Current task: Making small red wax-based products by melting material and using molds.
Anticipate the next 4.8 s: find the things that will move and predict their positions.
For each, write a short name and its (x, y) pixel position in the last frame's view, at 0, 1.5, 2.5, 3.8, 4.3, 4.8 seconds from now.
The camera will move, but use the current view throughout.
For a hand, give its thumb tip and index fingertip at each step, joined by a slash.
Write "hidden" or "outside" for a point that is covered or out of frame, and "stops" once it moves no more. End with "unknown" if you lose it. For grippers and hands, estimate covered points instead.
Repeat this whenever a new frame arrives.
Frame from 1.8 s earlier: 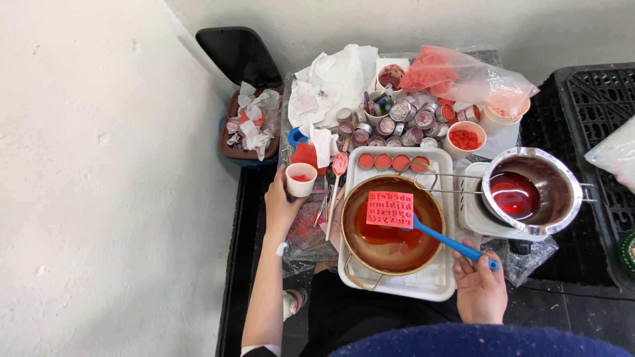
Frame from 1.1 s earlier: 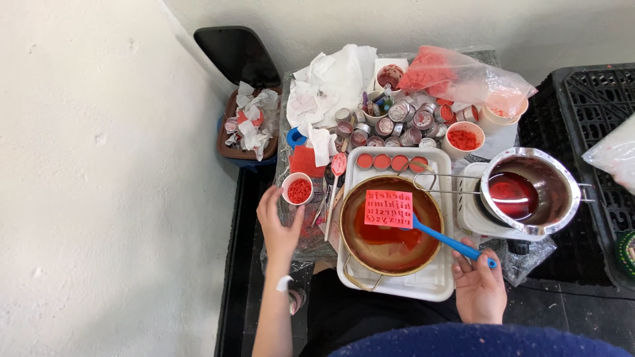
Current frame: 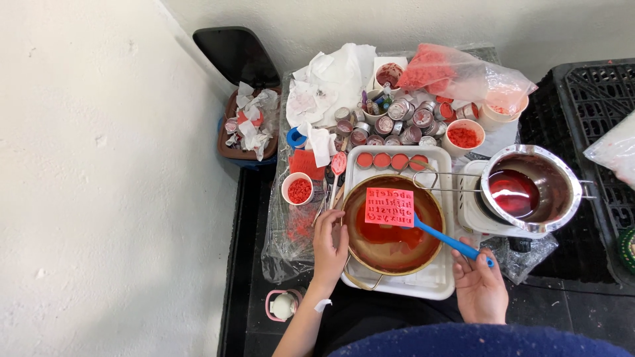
pink silicone alphabet mold: (390, 207) (393, 208) (397, 204) (404, 207) (403, 211) (398, 213)
blue silicone spatula: (446, 239) (449, 240) (452, 238) (458, 242) stops
wooden craft stick: (337, 197) (337, 197) (332, 201) (365, 205) (365, 201) (394, 192)
left hand: (344, 227)/(342, 213) (324, 211)/(319, 202) (323, 210)/(320, 206) (358, 222)/(353, 219) (352, 215)/(348, 210) (377, 198)/(376, 196)
right hand: (484, 256)/(481, 252) (489, 257)/(487, 254) (491, 256)/(488, 255) (497, 260)/(495, 257) stops

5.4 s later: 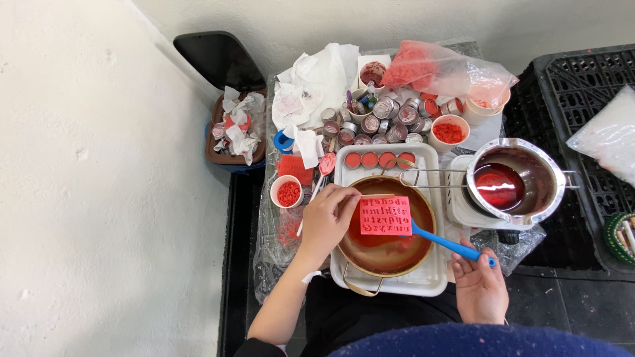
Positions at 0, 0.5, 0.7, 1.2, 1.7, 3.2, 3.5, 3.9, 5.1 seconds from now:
pink silicone alphabet mold: (386, 215) (386, 215) (387, 214) (389, 215) (391, 216) (394, 212) (394, 212) (394, 212) (383, 202)
wooden craft stick: (372, 196) (358, 194) (353, 195) (349, 196) (344, 209) (352, 225) (349, 230) (345, 232) (320, 207)
left hand: (357, 198)/(357, 195) (346, 199)/(347, 194) (339, 201)/(338, 197) (339, 203)/(337, 199) (331, 213)/(328, 211) (335, 228)/(333, 223) (335, 231)/(334, 228) (331, 235)/(330, 233) (306, 216)/(307, 215)

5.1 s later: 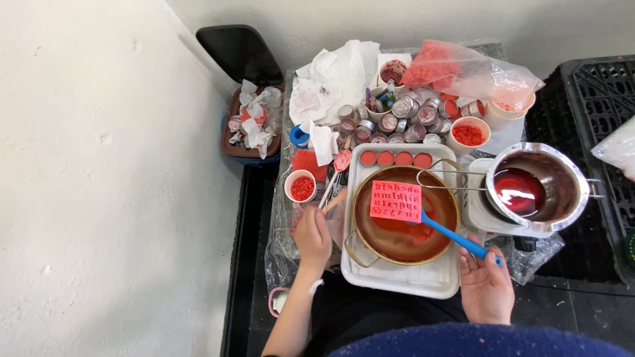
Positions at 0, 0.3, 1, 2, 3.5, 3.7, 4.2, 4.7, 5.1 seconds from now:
pink silicone alphabet mold: (396, 201) (390, 203) (382, 207) (296, 222) (293, 229) stops
blue silicone spatula: (450, 234) (445, 235) (440, 236) (354, 214) (429, 232) (455, 237) (461, 237) (456, 249) (453, 255)
wooden craft stick: (332, 203) (313, 219) (293, 210) (266, 225) (316, 238) (328, 226) (324, 216) (307, 192) (255, 185)
gold two-handled pan: (406, 215) (406, 215) (406, 215) (406, 215) (406, 215) (406, 215) (399, 220) (384, 228) (349, 224)
left hand: (319, 212)/(319, 211) (317, 226)/(307, 222) (305, 218)/(297, 214) (262, 238)/(265, 240) (310, 254)/(310, 257) (332, 246)/(328, 251) (345, 237)/(338, 232) (319, 213)/(314, 213) (276, 210)/(271, 214)
right hand: (492, 255)/(490, 251) (487, 253)/(485, 249) (482, 252)/(479, 248) (394, 203)/(392, 203) (485, 243)/(467, 238) (504, 254)/(496, 251) (491, 248)/(479, 256) (491, 258)/(479, 266) (499, 269)/(488, 276)

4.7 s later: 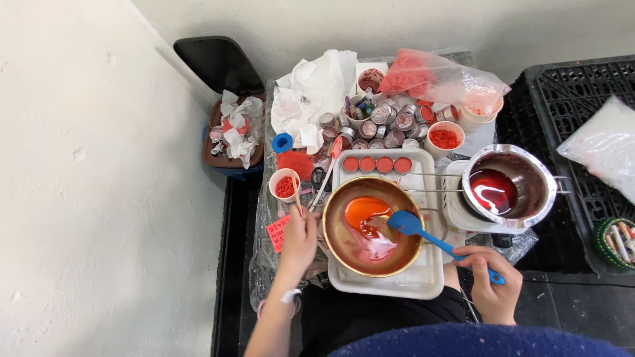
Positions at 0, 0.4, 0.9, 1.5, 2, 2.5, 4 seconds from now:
blue silicone spatula: (443, 246) (440, 251) (498, 216) outside outside (623, 217) (565, 230)
wooden craft stick: (297, 195) (245, 189) (269, 154) (386, 92) (419, 124) (436, 189) (471, 195)
gold two-handled pan: (373, 227) (339, 221) (371, 188) (505, 122) (546, 120) (552, 149) (569, 154)
left hand: (309, 216)/(304, 216) (266, 214)/(262, 219) (286, 179)/(281, 186) (408, 108)/(400, 117) (436, 114)/(427, 123) (456, 145)/(438, 158) (482, 152)/(452, 168)
right hand: (476, 253)/(464, 261) (483, 263)/(473, 269) (562, 238)/(549, 225) outside outside outside (580, 257)/(589, 253)

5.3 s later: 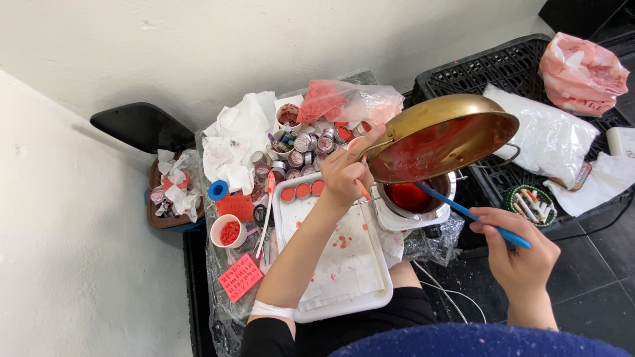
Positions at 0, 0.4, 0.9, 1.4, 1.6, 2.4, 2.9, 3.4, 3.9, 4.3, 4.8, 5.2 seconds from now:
blue silicone spatula: (464, 211) (456, 215) (461, 208) (470, 210) (466, 211) (465, 213) (462, 214) (471, 206) (461, 209) (424, 224) (375, 245) (374, 250)
wooden craft stick: (363, 189) (370, 188) (179, 122) (151, 178) (167, 166) (230, 204) (243, 241) stops
gold two-handled pan: (443, 139) (443, 138) (304, 119) (221, 144) (232, 142) (239, 139) stops
steel melting pot with wire handle: (415, 191) (415, 191) (415, 191) (415, 191) (415, 191) (415, 191) (415, 191) (423, 186) (421, 186) (384, 200) (328, 233) (323, 245)
left hand: (366, 146)/(352, 166) (367, 149)/(357, 169) (225, 137)/(225, 138) (179, 173)/(175, 176) (193, 166)/(190, 165) (236, 218)/(233, 225) (300, 227)/(284, 212) (376, 214)/(362, 203) (383, 229)/(369, 224) (349, 256)/(336, 251) (309, 291)/(295, 293) (304, 298)/(290, 301)
right hand: (485, 219)/(484, 216) (478, 225)/(477, 222) (479, 214)/(477, 209) (493, 221)/(489, 223) (490, 223)/(486, 225) (487, 226)/(483, 225) (488, 222)/(482, 228) (498, 206)/(492, 208) (483, 206)/(474, 213) (447, 222)/(439, 228) (390, 237)/(385, 249) (381, 241)/(380, 255)

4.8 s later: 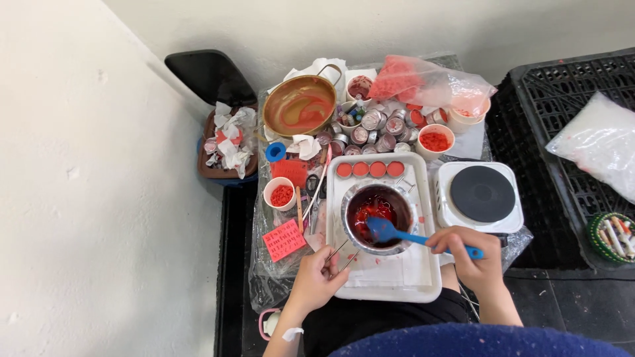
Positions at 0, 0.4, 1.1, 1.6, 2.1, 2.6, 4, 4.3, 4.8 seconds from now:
blue silicone spatula: (422, 240) (418, 245) (420, 252) (431, 255) (435, 245) (426, 239) (412, 232) stops
steel melting pot with wire handle: (379, 217) (369, 228) (386, 246) stops
small round metal tin: hidden hidden hidden hidden hidden hidden (362, 129) (357, 128) (343, 184)
small round metal tin: hidden hidden hidden hidden hidden hidden (380, 139) (378, 137) (361, 185)
left hand: (347, 271)/(332, 269) (339, 276)/(324, 276) (341, 286)/(332, 280) (338, 283)/(344, 258) (338, 275)/(339, 248) (339, 273)/(339, 249) (358, 141)/(360, 136) (353, 138)/(353, 131) (334, 194)/(340, 189)
right hand: (447, 235)/(438, 246) (435, 237)/(429, 251) (447, 238)/(437, 255) (454, 232)/(442, 257) (469, 227)/(450, 246) (448, 217)/(445, 213) (385, 145)/(387, 143) (382, 142)/(386, 137) (375, 186)/(370, 185)

